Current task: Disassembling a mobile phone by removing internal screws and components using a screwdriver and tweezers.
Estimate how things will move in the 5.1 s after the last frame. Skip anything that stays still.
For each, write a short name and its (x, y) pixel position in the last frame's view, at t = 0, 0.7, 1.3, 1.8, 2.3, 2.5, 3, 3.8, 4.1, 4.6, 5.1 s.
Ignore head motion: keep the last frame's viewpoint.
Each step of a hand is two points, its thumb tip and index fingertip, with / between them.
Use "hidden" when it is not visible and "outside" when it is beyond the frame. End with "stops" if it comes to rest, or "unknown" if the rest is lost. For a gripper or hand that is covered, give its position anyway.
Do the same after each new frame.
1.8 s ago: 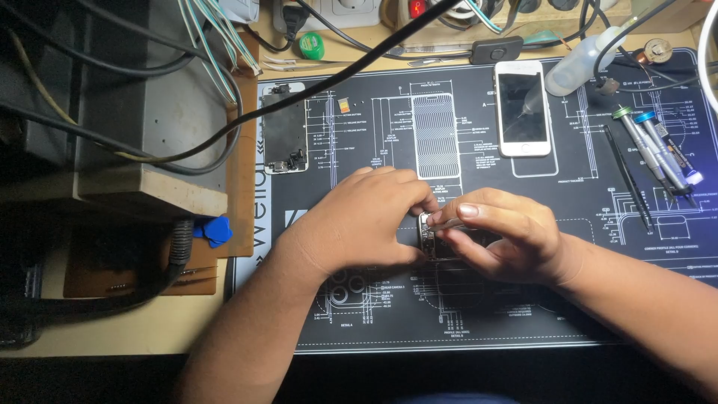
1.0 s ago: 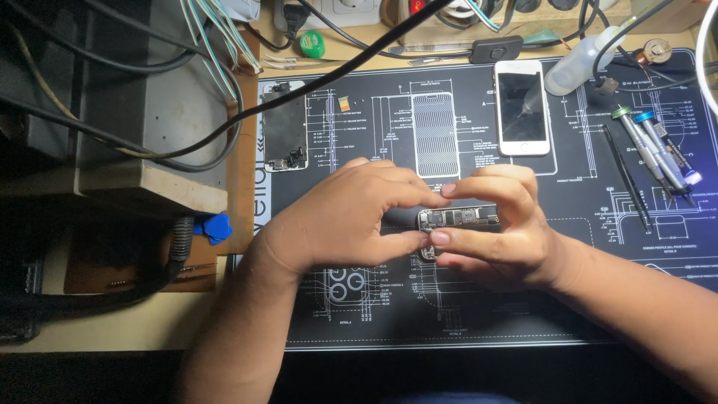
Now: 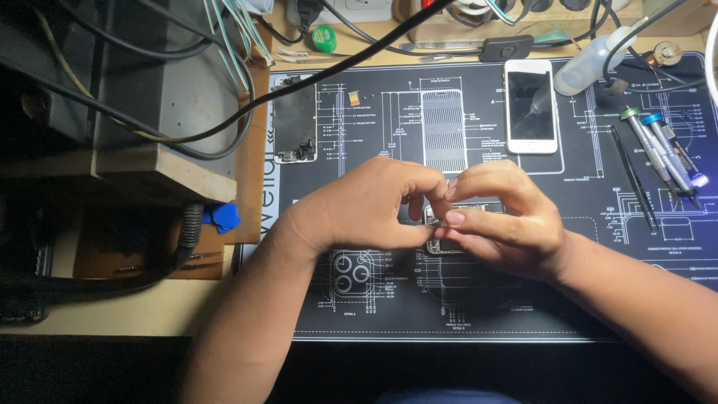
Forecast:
red-capped silver screwdriver: (444, 222) (451, 213) (454, 208) (465, 197) (471, 191) (521, 172) (538, 154) (546, 150) (581, 172) (639, 148) (636, 157)
left hand: (436, 234)/(433, 223) (396, 205)/(403, 203) (396, 206)/(404, 205) (403, 211)/(413, 206) (422, 214)/(428, 213) (413, 192)/(409, 193) (330, 126)/(329, 134) (333, 118)/(334, 124) (382, 126)/(388, 130) (410, 161)/(414, 156) (406, 161)/(412, 156)
right hand: (449, 233)/(452, 218) (451, 224)/(456, 195) (452, 223)/(467, 182) (461, 216)/(490, 157) (459, 209)/(506, 152) (495, 188)/(578, 145) (513, 166)/(601, 123) (520, 163)/(604, 120) (549, 155)/(537, 150) (651, 163)/(657, 150) (661, 136)/(670, 150)

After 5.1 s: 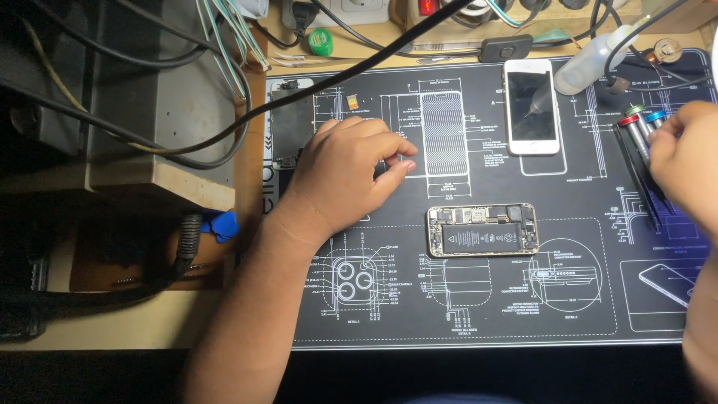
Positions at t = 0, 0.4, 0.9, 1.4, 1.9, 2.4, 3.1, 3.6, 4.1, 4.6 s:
green-capped silver screwdriver: (648, 134) (646, 129) (666, 123) (560, 150) (475, 218) (465, 220) (464, 225) (466, 228) (468, 229) (472, 225)
left hand: (406, 165)/(411, 160) (406, 167)/(409, 162) (405, 187)/(413, 183) (434, 273)/(431, 211) (431, 256)/(425, 212) (431, 255)/(424, 213) (430, 254)/(425, 212) (437, 259)/(423, 213) stops
right hand: (659, 133)/(669, 147) (631, 131)/(654, 134) (659, 130)/(681, 138) (543, 164)/(578, 138) (471, 229)/(507, 207) (450, 234)/(476, 207) (453, 236)/(473, 217) (460, 236)/(469, 221) (456, 247)/(476, 222) (467, 246)/(487, 218)

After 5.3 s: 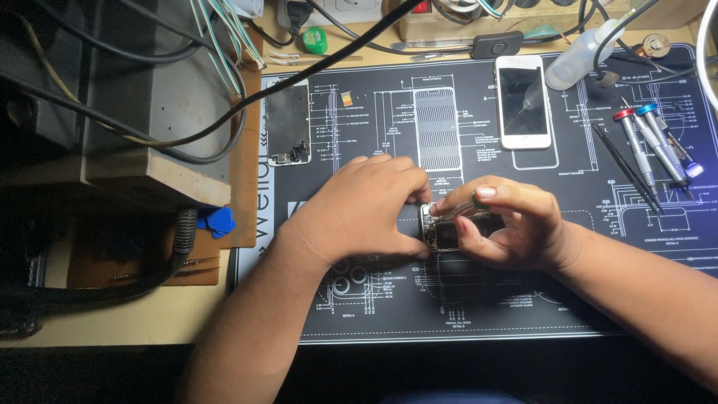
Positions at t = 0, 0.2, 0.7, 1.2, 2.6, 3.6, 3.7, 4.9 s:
opened phone body with exposed battery: (477, 228) (476, 227) (474, 225) (474, 225) (474, 225) (474, 223) (473, 222) (448, 235)
green-capped silver screwdriver: (461, 210) (465, 206) (470, 201) (519, 168) (506, 167) (520, 156) (524, 154) (497, 203)
left hand: (426, 255)/(418, 204) (426, 251)/(420, 201) (429, 219)/(427, 215) (379, 139)/(379, 136) (333, 132)/(340, 125) (434, 265)/(429, 200) (430, 254)/(428, 202) (425, 260)/(448, 196)
right hand: (456, 223)/(480, 189) (461, 218)/(490, 182) (465, 212)/(509, 177) (502, 178)/(576, 150) (494, 180)/(554, 145) (506, 168)/(571, 136) (511, 165)/(579, 131) (487, 238)/(490, 210)

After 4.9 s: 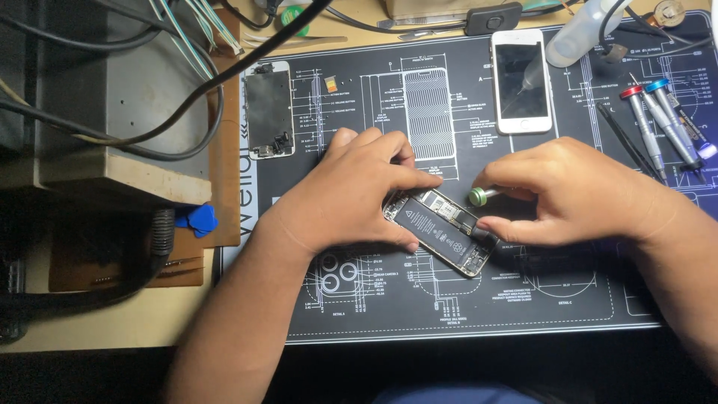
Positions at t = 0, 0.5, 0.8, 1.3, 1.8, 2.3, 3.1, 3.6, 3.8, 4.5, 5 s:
opened phone body with exposed battery: (442, 229) (435, 221) (429, 216) (422, 213) (427, 211) (439, 210) (449, 205) (451, 206) (453, 204) stops
green-capped silver screwdriver: (496, 192) (495, 219) (489, 214) (488, 221) (487, 210) (489, 194) (493, 189) (492, 184) (553, 126) (699, 126) hidden
left hand: (418, 254)/(442, 186) (414, 239)/(427, 181) (402, 237)/(423, 126) (393, 229)/(408, 127) (400, 234)/(423, 153) (421, 237)/(407, 175) (409, 238)/(414, 182) (402, 243)/(413, 187) (404, 239)/(413, 187) stops
right hand: (485, 229)/(488, 199) (490, 251)/(457, 205) (488, 252)/(455, 196) (475, 257)/(461, 210) (481, 257)/(469, 211) (495, 252)/(479, 196) (492, 233)/(478, 172) (495, 237)/(483, 176) (558, 137)/(561, 133) (679, 129)/(695, 113) unknown

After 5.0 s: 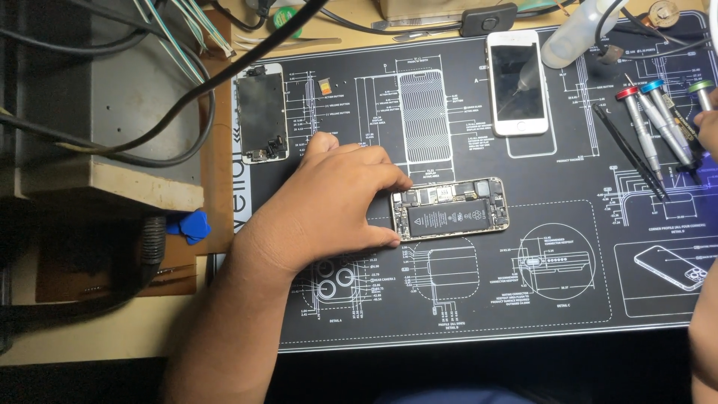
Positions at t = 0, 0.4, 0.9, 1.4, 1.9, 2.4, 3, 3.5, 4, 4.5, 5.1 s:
opened phone body with exposed battery: (451, 209) (449, 209) (452, 210) (453, 209) (451, 211) (450, 211) (470, 211) stops
red-capped silver screwdriver: (644, 136) (644, 136) (644, 136) (646, 118) (630, 95) (540, 139) hidden hidden (506, 200) (464, 223) (455, 234)
left hand: (403, 244)/(409, 193) (402, 247)/(406, 192) (404, 246)/(408, 195) (401, 244)/(407, 191) (403, 248)/(408, 192) (405, 248)/(404, 194) (422, 245)/(425, 173) (421, 245)/(411, 194) (423, 253)/(409, 196) (419, 245)/(413, 197) (418, 243)/(413, 196)

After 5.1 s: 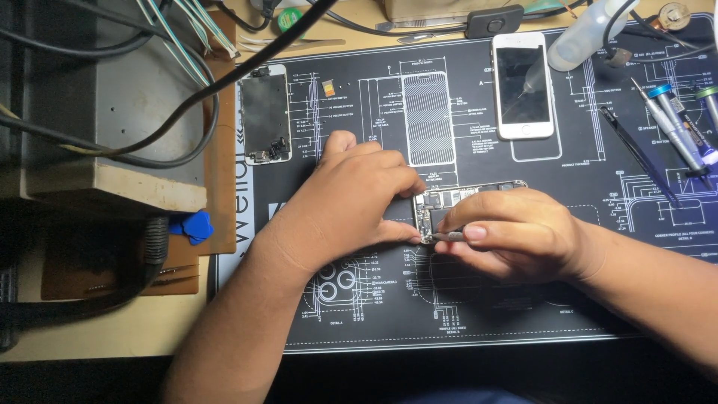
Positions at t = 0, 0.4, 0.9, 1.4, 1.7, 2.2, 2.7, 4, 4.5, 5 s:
red-capped silver screwdriver: (453, 236) (455, 240) (457, 241) (451, 240) (455, 234) (451, 241) (452, 241) (448, 232) (474, 203) (507, 178)
left hand: (419, 244)/(414, 196) (419, 225)/(433, 193) (445, 246)/(450, 248) (458, 255)/(452, 239) (441, 242)/(456, 236) (450, 251)/(434, 241) (447, 249)/(441, 230) (393, 182)/(392, 183) (422, 231)/(421, 219) (340, 117)/(319, 145)
right hand: (447, 250)/(471, 230) (459, 256)/(471, 238) (467, 250)/(470, 238) (470, 258)/(462, 241) (464, 241)/(467, 229) (468, 256)/(465, 239) (461, 254)/(472, 240) (453, 241)/(467, 215) (475, 215)/(512, 172) (504, 188)/(573, 148)

